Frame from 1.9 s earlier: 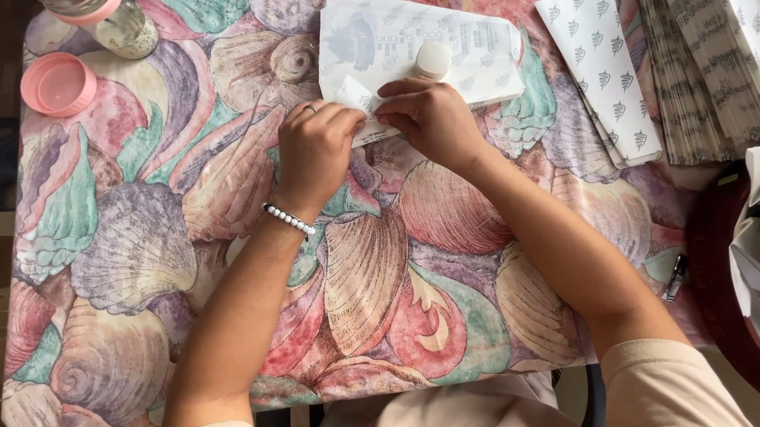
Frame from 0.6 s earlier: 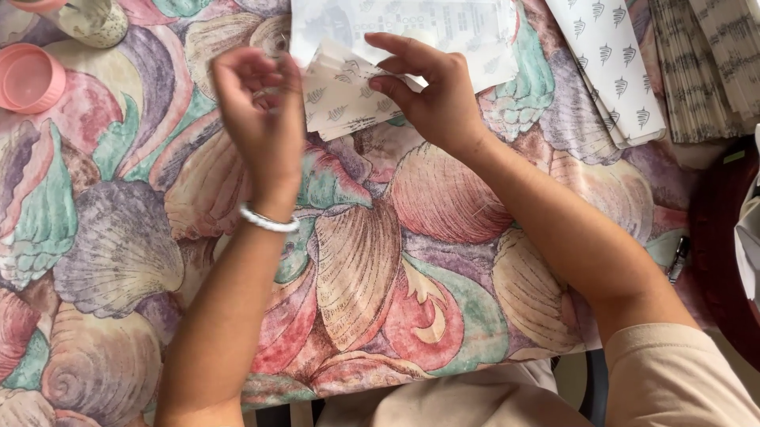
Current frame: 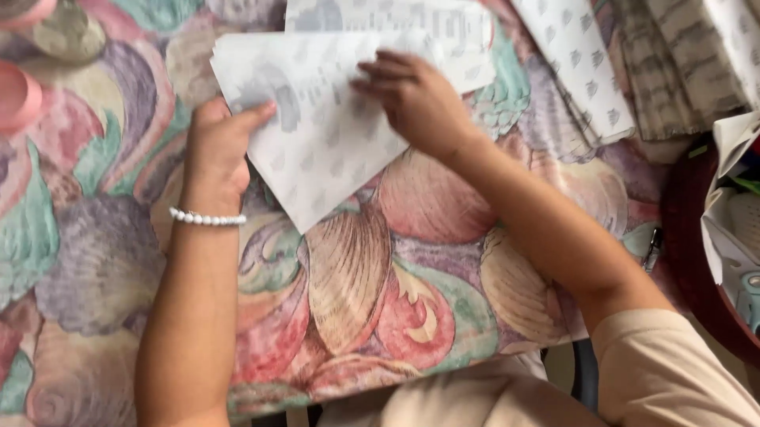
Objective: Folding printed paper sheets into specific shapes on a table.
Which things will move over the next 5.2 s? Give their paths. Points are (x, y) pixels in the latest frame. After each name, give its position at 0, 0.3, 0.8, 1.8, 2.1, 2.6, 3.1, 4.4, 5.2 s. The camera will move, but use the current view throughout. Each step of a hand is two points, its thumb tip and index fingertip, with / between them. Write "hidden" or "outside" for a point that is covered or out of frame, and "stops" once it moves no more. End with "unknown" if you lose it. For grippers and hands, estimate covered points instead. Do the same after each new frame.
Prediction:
white printed paper sheet: (321, 119) (262, 119) (297, 140) (356, 152) (351, 151) (345, 144) (348, 147) (349, 149) (333, 157)
left hand: (276, 111)/(272, 95) (213, 141)/(205, 115) (226, 156)/(199, 125) (259, 170)/(250, 159) (252, 175)/(241, 152) (239, 175)/(242, 175) (246, 182)/(248, 165) (244, 180)/(249, 174) (244, 176)/(247, 176)
right hand: (389, 88)/(348, 86) (387, 33)/(367, 4) (425, 147)/(434, 88) (445, 167)/(474, 101) (443, 168)/(466, 106) (437, 165)/(457, 130) (431, 168)/(447, 140) (451, 156)/(466, 121) (398, 107)/(407, 91)

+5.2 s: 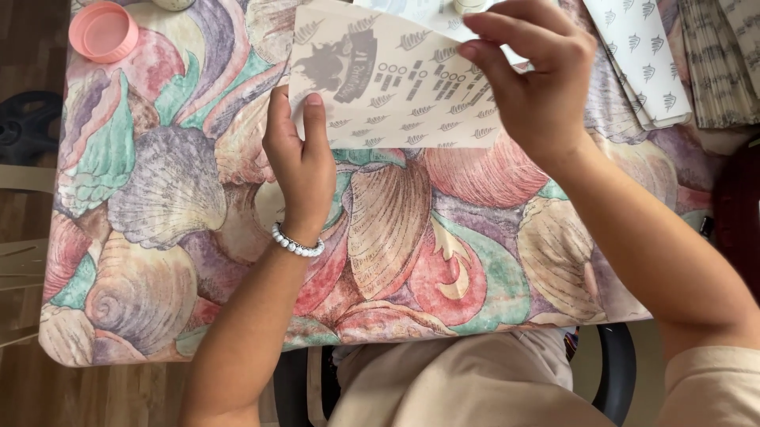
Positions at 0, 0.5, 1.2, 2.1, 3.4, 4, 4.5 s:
white printed paper sheet: (392, 85) (395, 105) (443, 229) stops
left hand: (310, 97)/(310, 103) (329, 143)/(330, 156) (368, 165)/(371, 157) (367, 157)/(374, 157) (369, 160)/(379, 162) (372, 168)/(368, 178) (371, 172)/(364, 185)
right hand: (460, 37)/(471, 21) (461, 47)/(458, 60) (437, 156)/(436, 153) (435, 153)/(436, 151) (445, 164)/(448, 169) (444, 175)/(448, 175) (443, 173)/(427, 167)

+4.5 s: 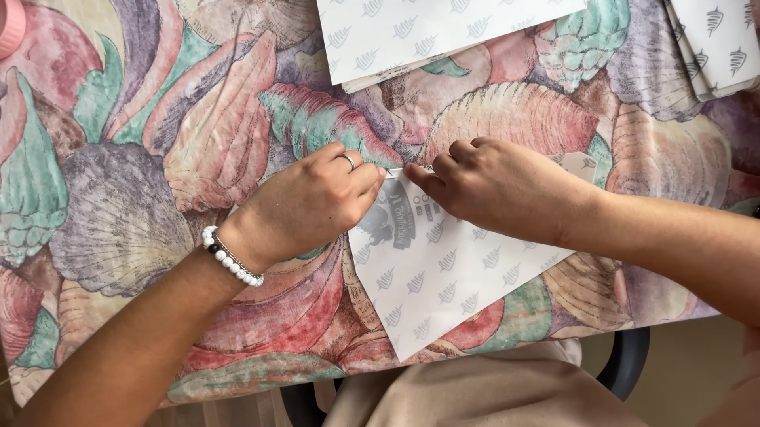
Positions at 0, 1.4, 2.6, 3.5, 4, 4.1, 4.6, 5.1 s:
white printed paper sheet: (451, 255) (468, 240) (458, 245) (471, 240) (461, 251) (459, 250) (465, 240) (457, 251)
left hand: (361, 182)/(355, 199) (392, 205)/(411, 160) (378, 206)/(422, 165) (408, 210)/(444, 171) (416, 205)/(453, 167) (410, 206)/(447, 170) (408, 207)/(444, 169) (392, 207)/(421, 163)
right hand: (450, 180)/(431, 173) (575, 138)/(511, 148) (541, 169)/(465, 152) (569, 171)/(573, 176) (489, 191)/(485, 179) (486, 193)/(487, 181) (557, 178)/(551, 166) (479, 207)/(481, 152)

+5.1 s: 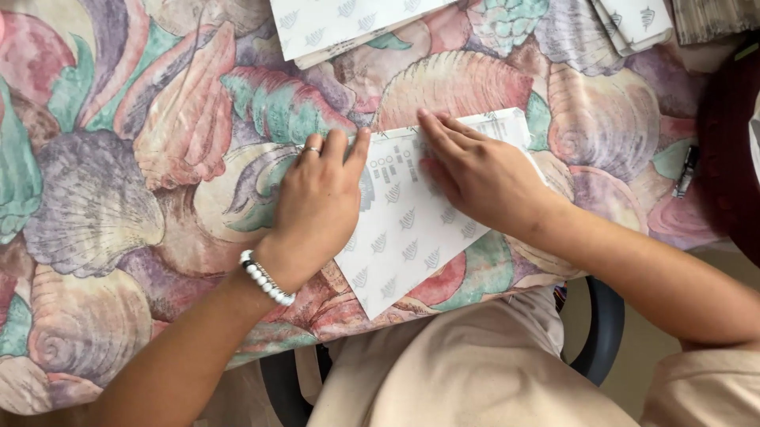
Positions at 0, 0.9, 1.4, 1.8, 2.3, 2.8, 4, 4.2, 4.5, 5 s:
white printed paper sheet: (410, 211) (412, 208) (407, 225) (417, 203) (406, 211) (418, 202) (417, 25) (480, 107) (474, 135) (465, 127)
left hand: (347, 176)/(369, 132) (351, 180)/(377, 134) (348, 185)/(362, 140) (345, 184)/(360, 139) (344, 182)/(357, 142) (431, 150)/(420, 103) (342, 126)/(315, 58) (156, 133)/outside (359, 146)/(350, 118) (345, 143)/(355, 136)
right hand: (423, 165)/(419, 114) (457, 147)/(480, 98) (365, 189)/(379, 125) (484, 140)/(508, 105) (429, 178)/(431, 129) (575, 158)/(556, 127) (462, 56)/(474, 60) (506, 46)/(522, 51) (432, 105)/(417, 98) (428, 222)/(421, 207)

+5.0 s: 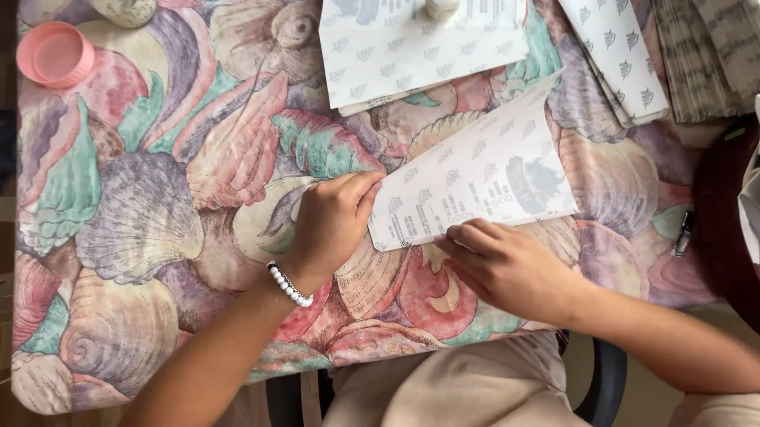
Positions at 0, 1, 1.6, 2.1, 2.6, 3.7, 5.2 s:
white printed paper sheet: (487, 178) (496, 193) (488, 200) (488, 199) (492, 197) (472, 201) (517, 183)
left hand: (378, 182)/(386, 176) (400, 250)/(406, 240) (398, 249)/(406, 242) (394, 246)/(405, 238) (393, 251)/(402, 243) (388, 251)/(399, 243) (377, 251)/(436, 227)
right hand: (448, 260)/(442, 245) (455, 236)/(447, 236) (519, 226)/(510, 225) (529, 225)/(527, 222) (513, 230)/(511, 230) (498, 173)/(504, 179) (438, 225)/(426, 187)

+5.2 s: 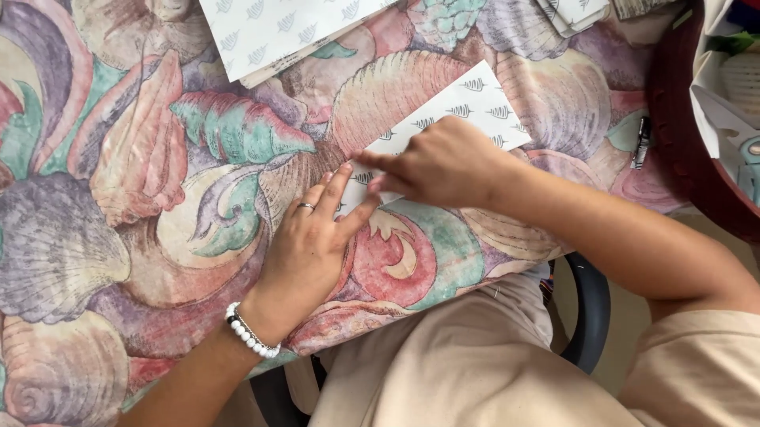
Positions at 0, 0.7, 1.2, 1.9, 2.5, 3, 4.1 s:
white printed paper sheet: (451, 125) (456, 134) (443, 137) (430, 136) outside hidden outside
left hand: (322, 229)/(377, 191) (322, 228)/(386, 196) (326, 219)/(381, 185) (367, 203)/(350, 178) (435, 82)/(417, 54) (196, 42)/(184, 11) (262, 32)/(270, 30)
right hand: (375, 188)/(358, 150) (379, 175)/(355, 132) (515, 61)/(506, 50) (510, 166)/(542, 180) outside unknown

